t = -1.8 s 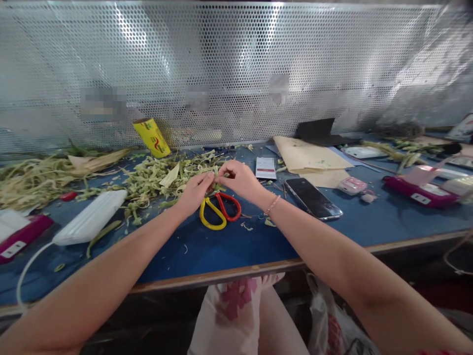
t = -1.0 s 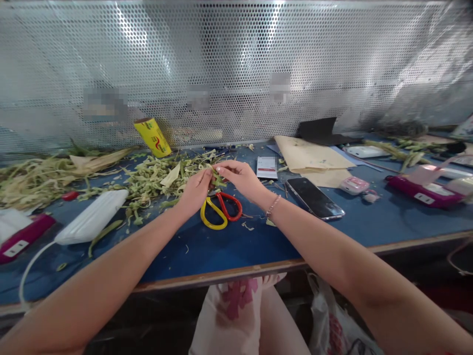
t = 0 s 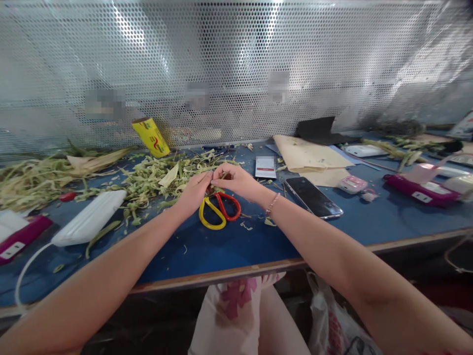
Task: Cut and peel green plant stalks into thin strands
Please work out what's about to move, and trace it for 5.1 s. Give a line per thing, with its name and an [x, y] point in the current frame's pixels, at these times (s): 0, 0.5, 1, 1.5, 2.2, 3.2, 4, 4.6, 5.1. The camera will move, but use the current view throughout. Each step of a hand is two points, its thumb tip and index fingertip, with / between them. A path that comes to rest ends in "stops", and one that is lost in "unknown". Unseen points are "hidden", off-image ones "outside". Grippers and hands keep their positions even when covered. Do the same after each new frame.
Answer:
short green plant strip: [214, 184] [217, 182] [219, 175] [219, 175] [219, 175] [217, 175] [217, 173] [221, 172] [225, 172]
left hand: [213, 173]/[212, 186] [215, 172]/[213, 184] [216, 180]/[213, 176] [217, 177]/[213, 174] [218, 178]/[212, 174] [218, 180]/[213, 174] [215, 177]/[211, 170] [218, 179]/[217, 169] [222, 180]/[222, 168]
right hand: [212, 182]/[216, 183] [214, 177]/[218, 176] [221, 169]/[225, 169] [221, 168]/[222, 167] [219, 169]/[215, 168] [221, 172]/[217, 175] [220, 164]/[223, 172] [226, 161]/[230, 167] [228, 160]/[232, 166]

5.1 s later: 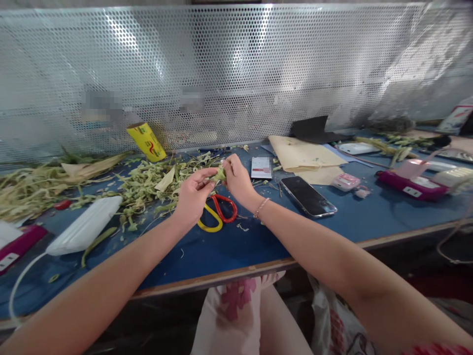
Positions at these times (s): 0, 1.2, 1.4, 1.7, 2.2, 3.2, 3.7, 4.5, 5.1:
short green plant strip: [220, 175] [214, 178] [212, 179] [213, 178] [215, 178] [213, 176] [213, 178] [210, 179] [209, 180]
left hand: [217, 183]/[216, 171] [212, 175]/[208, 174] [206, 173]/[202, 173] [208, 173]/[206, 174] [209, 172]/[209, 172] [209, 173]/[205, 171] [211, 169]/[208, 178] [205, 168]/[204, 178] [203, 168]/[203, 177]
right hand: [222, 162]/[226, 169] [216, 166]/[218, 172] [214, 167]/[218, 173] [217, 165]/[220, 172] [217, 166]/[218, 172] [218, 162]/[221, 167] [214, 166]/[216, 170] [210, 167]/[214, 172] [209, 169]/[211, 172]

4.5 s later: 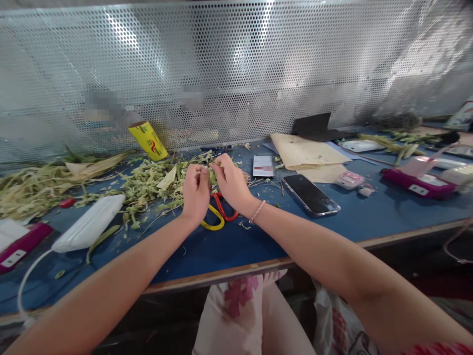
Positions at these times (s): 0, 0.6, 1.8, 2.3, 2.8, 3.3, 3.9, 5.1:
left hand: [208, 167]/[207, 176] [205, 166]/[205, 175] [203, 166]/[203, 177] [202, 164]/[199, 174] [207, 171]/[206, 178] [212, 177]/[211, 183] [209, 175]/[210, 181] [204, 170]/[206, 179]
right hand: [212, 166]/[216, 171] [211, 167]/[213, 170] [204, 170]/[212, 174] [204, 170]/[213, 179] [214, 163]/[221, 171] [212, 165]/[222, 174] [212, 162]/[219, 172] [208, 171]/[220, 182]

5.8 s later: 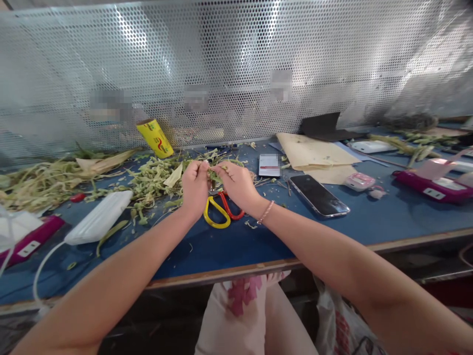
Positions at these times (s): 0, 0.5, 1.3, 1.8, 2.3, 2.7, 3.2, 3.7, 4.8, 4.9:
short green plant strip: [213, 176] [220, 175] [221, 178] [219, 179] [218, 178] [220, 178] [225, 171] [220, 170] stops
left hand: [206, 161]/[205, 174] [213, 167]/[214, 176] [218, 170]/[216, 182] [217, 164]/[216, 177] [214, 162]/[213, 176] [214, 166]/[210, 182] [222, 169]/[218, 176] [216, 165]/[213, 177] [216, 171]/[212, 180] [210, 166]/[205, 177]
right hand: [216, 167]/[216, 179] [220, 161]/[228, 174] [220, 169]/[229, 180] [219, 166]/[227, 177] [217, 166]/[227, 178] [220, 166]/[233, 181] [229, 166]/[235, 173] [219, 171]/[227, 177] [216, 164]/[228, 173] [215, 169]/[224, 176]

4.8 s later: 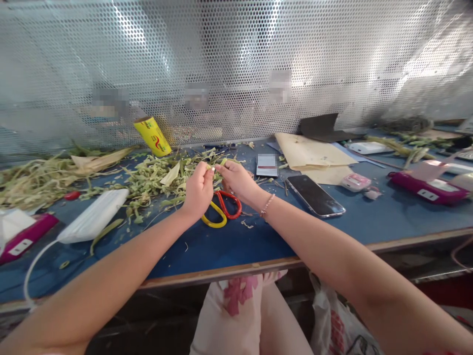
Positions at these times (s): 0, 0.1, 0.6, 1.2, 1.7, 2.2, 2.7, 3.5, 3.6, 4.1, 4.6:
short green plant strip: [218, 172] [215, 170] [210, 171] [211, 170] [207, 183] [211, 179] [208, 186] [207, 184] [211, 179] [209, 179] [209, 184]
left hand: [213, 170]/[208, 180] [206, 165]/[201, 176] [207, 163]/[197, 176] [208, 160]/[202, 172] [212, 170]/[202, 179] [209, 171]/[210, 173] [215, 178]/[212, 183] [215, 168]/[209, 182] [212, 163]/[209, 183] [211, 166]/[204, 171] [216, 170]/[215, 174]
right hand: [212, 163]/[224, 172] [212, 169]/[220, 176] [209, 179]/[217, 187] [210, 180]/[215, 188] [213, 184]/[218, 188] [212, 184]/[216, 182] [214, 186]/[213, 188] [214, 181]/[215, 187] [217, 179]/[214, 181] [215, 181]/[215, 186] [216, 185]/[212, 182]

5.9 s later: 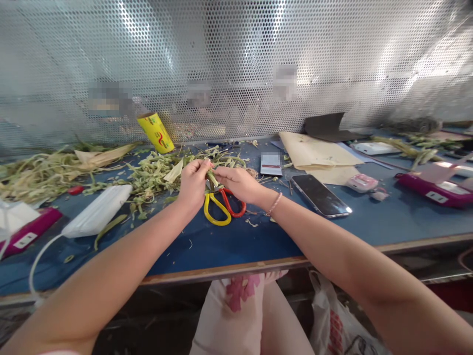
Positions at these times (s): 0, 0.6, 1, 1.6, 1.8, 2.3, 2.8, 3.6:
short green plant strip: [212, 178] [214, 177] [215, 171] [224, 169] stops
left hand: [212, 159]/[211, 169] [211, 154]/[211, 164] [214, 158]/[215, 170] [224, 166]/[217, 170] [222, 164]/[215, 169] [218, 164]/[210, 170] stops
right hand: [216, 178]/[220, 186] [219, 173]/[221, 183] [214, 179]/[221, 178] [223, 173]/[234, 174] [223, 173]/[233, 176] [222, 172]/[232, 177] [223, 168]/[230, 173] [218, 178]/[230, 187]

